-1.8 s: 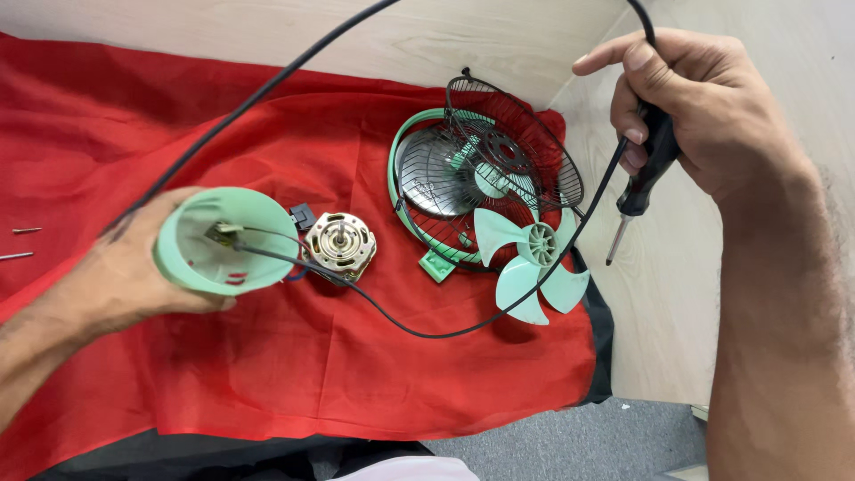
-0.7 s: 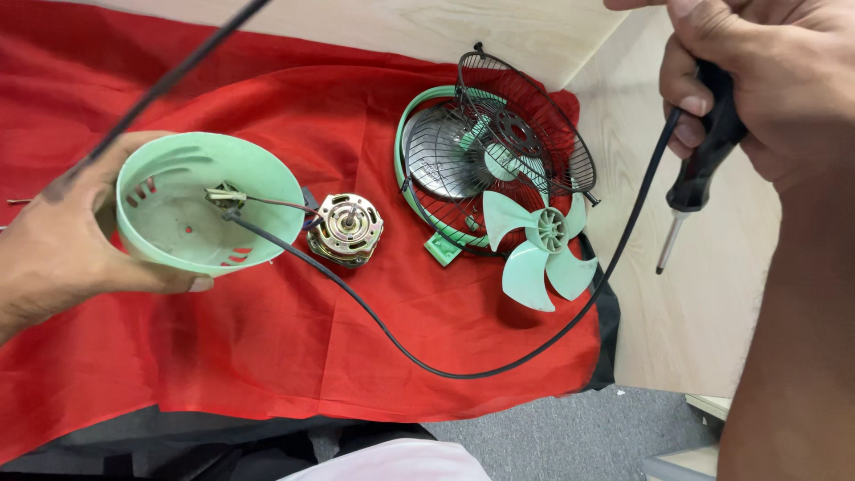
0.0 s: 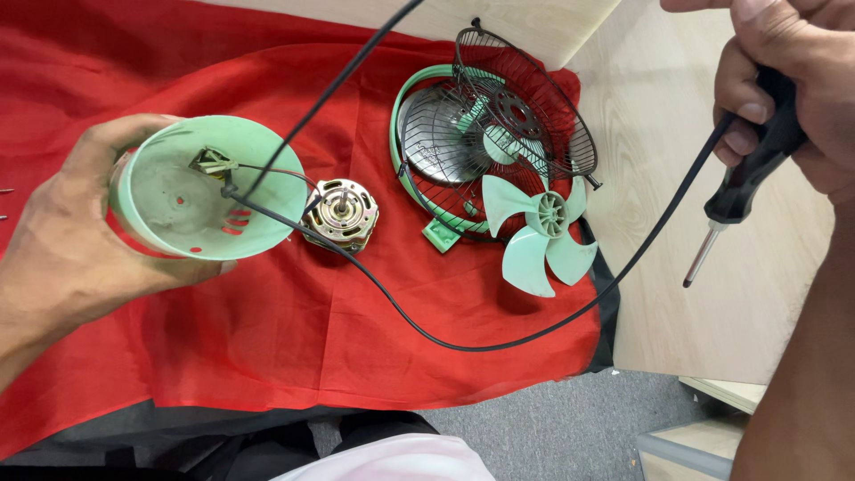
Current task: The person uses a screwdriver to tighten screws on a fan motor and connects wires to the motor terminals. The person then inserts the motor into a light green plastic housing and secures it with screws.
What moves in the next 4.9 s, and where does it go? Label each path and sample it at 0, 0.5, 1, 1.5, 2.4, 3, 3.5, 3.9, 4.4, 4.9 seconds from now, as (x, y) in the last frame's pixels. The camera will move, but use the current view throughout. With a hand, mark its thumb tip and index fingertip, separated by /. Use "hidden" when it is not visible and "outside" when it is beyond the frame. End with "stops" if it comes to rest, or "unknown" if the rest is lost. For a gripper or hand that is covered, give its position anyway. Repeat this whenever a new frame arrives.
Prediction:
light green plastic motor housing: (208, 187) (228, 194) (230, 196) (229, 199) (217, 209) (203, 214) (206, 211) (209, 210) (205, 193) (186, 193)
black-handled screwdriver: (741, 187) (696, 179) (636, 178) (666, 201) (466, 207) hidden hidden hidden (365, 192) hidden
black power cord: (724, 123) (658, 126) (581, 140) (596, 155) (404, 286) (395, 261) (391, 258) (381, 252) (352, 148) (277, 111)
left hand: (222, 265)/(172, 125) (234, 271)/(203, 127) (233, 273)/(203, 129) (231, 274)/(198, 134) (241, 281)/(185, 147) (221, 280)/(161, 153) (222, 280)/(163, 151) (228, 277)/(173, 147) (244, 266)/(183, 136) (220, 238)/(150, 144)
right hand: outside/(671, 22) outside/(603, 21) (543, 40)/(513, 50) (542, 108)/(521, 94) (272, 189)/(265, 185) (310, 169)/(305, 158) (299, 177)/(296, 172) (288, 179)/(288, 177) (235, 225)/(225, 223) (238, 220)/(227, 192)

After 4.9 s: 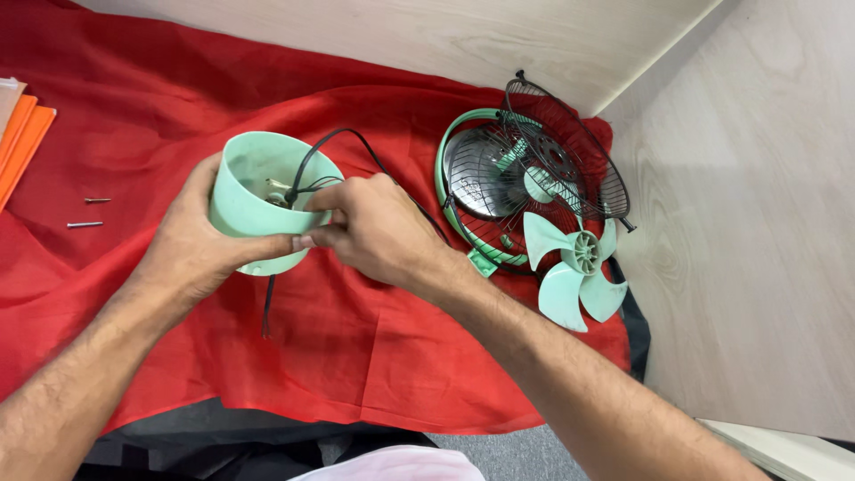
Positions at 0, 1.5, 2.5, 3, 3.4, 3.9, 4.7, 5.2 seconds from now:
light green plastic motor housing: (271, 203) (347, 119) (391, 228) (417, 228) (415, 237) (419, 237) (399, 245) (372, 237)
black-handled screwdriver: hidden hidden (501, 354) hidden hidden hidden (450, 329) (431, 326)
black power cord: (361, 138) (191, 177) (383, 82) (418, 121) (295, 182) (315, 108) (270, 148) (270, 148)
left hand: (294, 245)/(240, 159) (231, 194)/(212, 141) (411, 101)/(408, 89) (460, 142)/(454, 138) (482, 167)/(467, 169) (452, 123)/(454, 102) (405, 260)/(374, 207) (352, 239)/(346, 195)
right hand: (316, 230)/(308, 204) (365, 132)/(378, 134) (439, 247)/(468, 224) (398, 259)/(443, 196) (404, 267)/(444, 206) (407, 271)/(444, 204) (438, 237)/(424, 256) (409, 236)/(405, 257)

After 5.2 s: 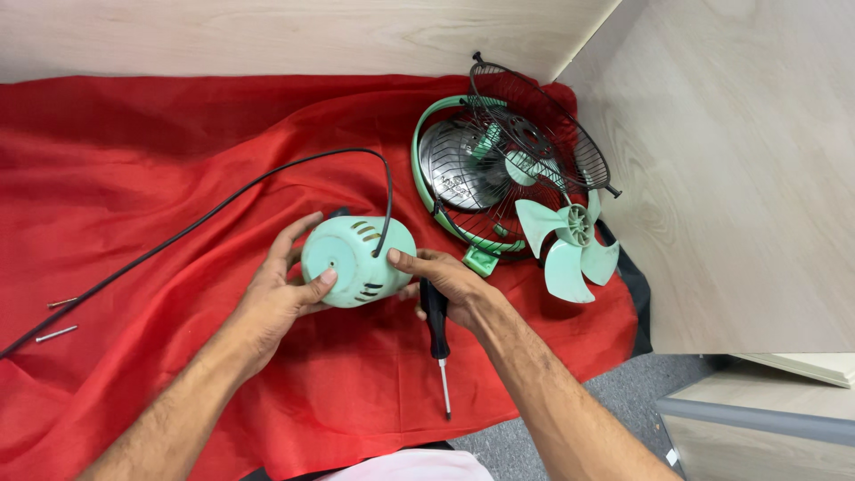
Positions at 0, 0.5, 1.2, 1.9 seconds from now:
light green plastic motor housing: (357, 261) (316, 282) (328, 242) (361, 249)
black-handled screwdriver: (438, 334) (410, 344) (441, 320) (474, 294)
metal fan motor: hidden hidden (371, 212) (378, 250)
left hand: (338, 272)/(319, 223) (309, 272)/(277, 251) (288, 238)/(305, 207) (333, 250)/(314, 218)
right hand: (395, 251)/(394, 268) (357, 258)/(363, 254) (328, 238)/(390, 199) (353, 292)/(390, 216)

